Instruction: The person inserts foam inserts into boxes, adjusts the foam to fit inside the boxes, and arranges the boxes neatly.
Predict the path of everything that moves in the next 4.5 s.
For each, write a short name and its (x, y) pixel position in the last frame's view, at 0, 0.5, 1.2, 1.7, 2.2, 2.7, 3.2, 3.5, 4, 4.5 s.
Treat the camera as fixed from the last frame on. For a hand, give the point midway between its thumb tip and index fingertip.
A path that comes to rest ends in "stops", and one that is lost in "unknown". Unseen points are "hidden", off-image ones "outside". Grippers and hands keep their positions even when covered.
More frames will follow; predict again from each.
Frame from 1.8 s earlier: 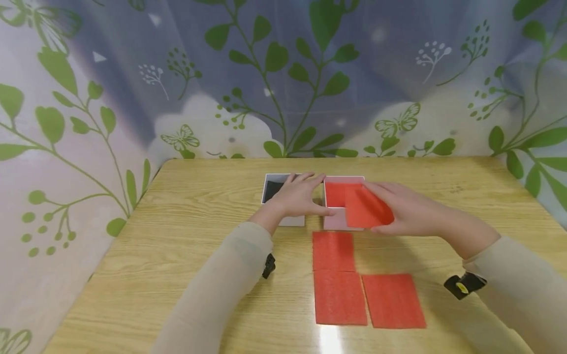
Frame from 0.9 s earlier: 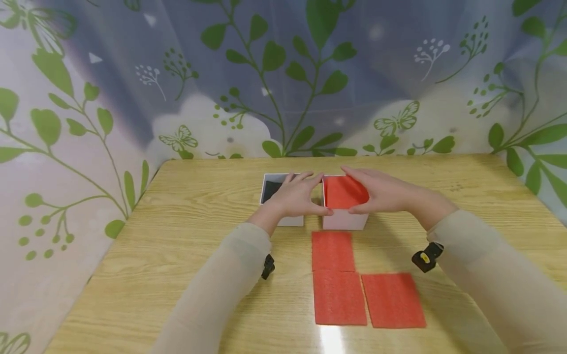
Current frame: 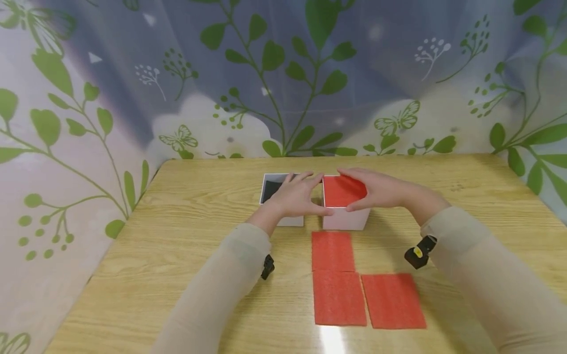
right hand: (338, 189) (352, 178) (359, 194) (358, 203) (363, 210) (360, 199) (357, 202) (355, 202) (329, 206) (325, 206)

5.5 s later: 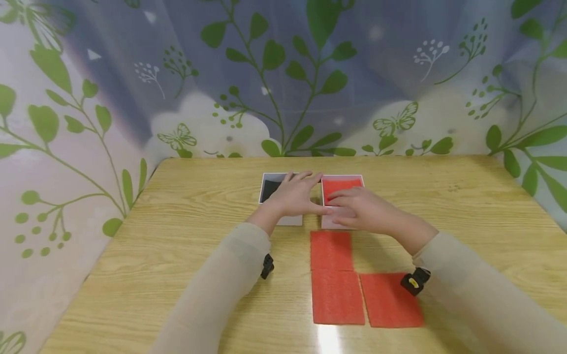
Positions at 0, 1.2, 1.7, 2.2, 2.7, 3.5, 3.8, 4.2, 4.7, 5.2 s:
right hand: (328, 213) (355, 210) (355, 207) (361, 209) (355, 201) (341, 201) (333, 200) (320, 196) (320, 193) (321, 201)

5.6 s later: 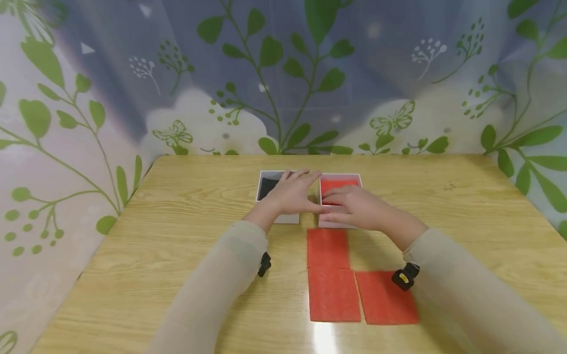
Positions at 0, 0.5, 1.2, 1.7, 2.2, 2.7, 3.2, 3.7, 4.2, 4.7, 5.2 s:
red square foam sheet: (338, 186) (337, 187) (337, 191) (338, 192) (337, 192) (334, 193) (326, 191) (332, 185) (335, 191) (336, 192) (341, 192)
right hand: (321, 210) (321, 213) (344, 215) (349, 211) (346, 194) (337, 189) (320, 190) (319, 202) (342, 211) (345, 210) (338, 234)

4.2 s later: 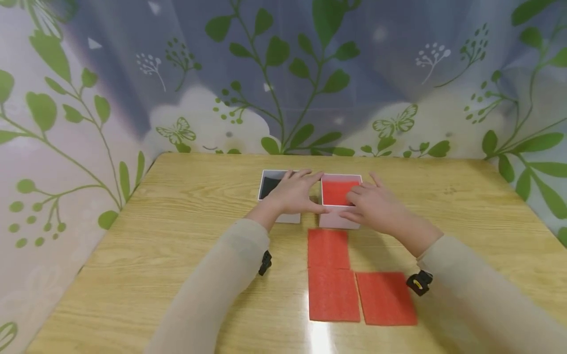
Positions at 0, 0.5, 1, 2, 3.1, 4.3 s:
red square foam sheet: (333, 294) (333, 294) (333, 294) (332, 295) (327, 302) (356, 242)
right hand: (344, 211) (347, 210) (340, 234) (323, 293) (316, 298) (345, 238)

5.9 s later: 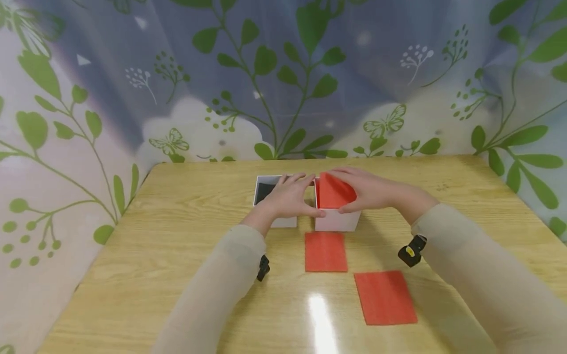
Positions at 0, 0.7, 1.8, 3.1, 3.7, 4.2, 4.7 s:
right hand: (330, 191) (328, 189) (325, 187) (323, 186) (343, 194) (338, 203) (330, 203)

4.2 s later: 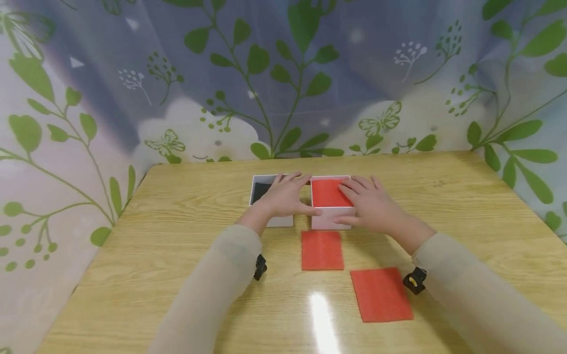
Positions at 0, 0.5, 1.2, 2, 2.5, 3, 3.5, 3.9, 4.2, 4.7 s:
right hand: (334, 201) (325, 202) (344, 208) (350, 204) (345, 214) (328, 215) (319, 214) (317, 213) (318, 214) (316, 207)

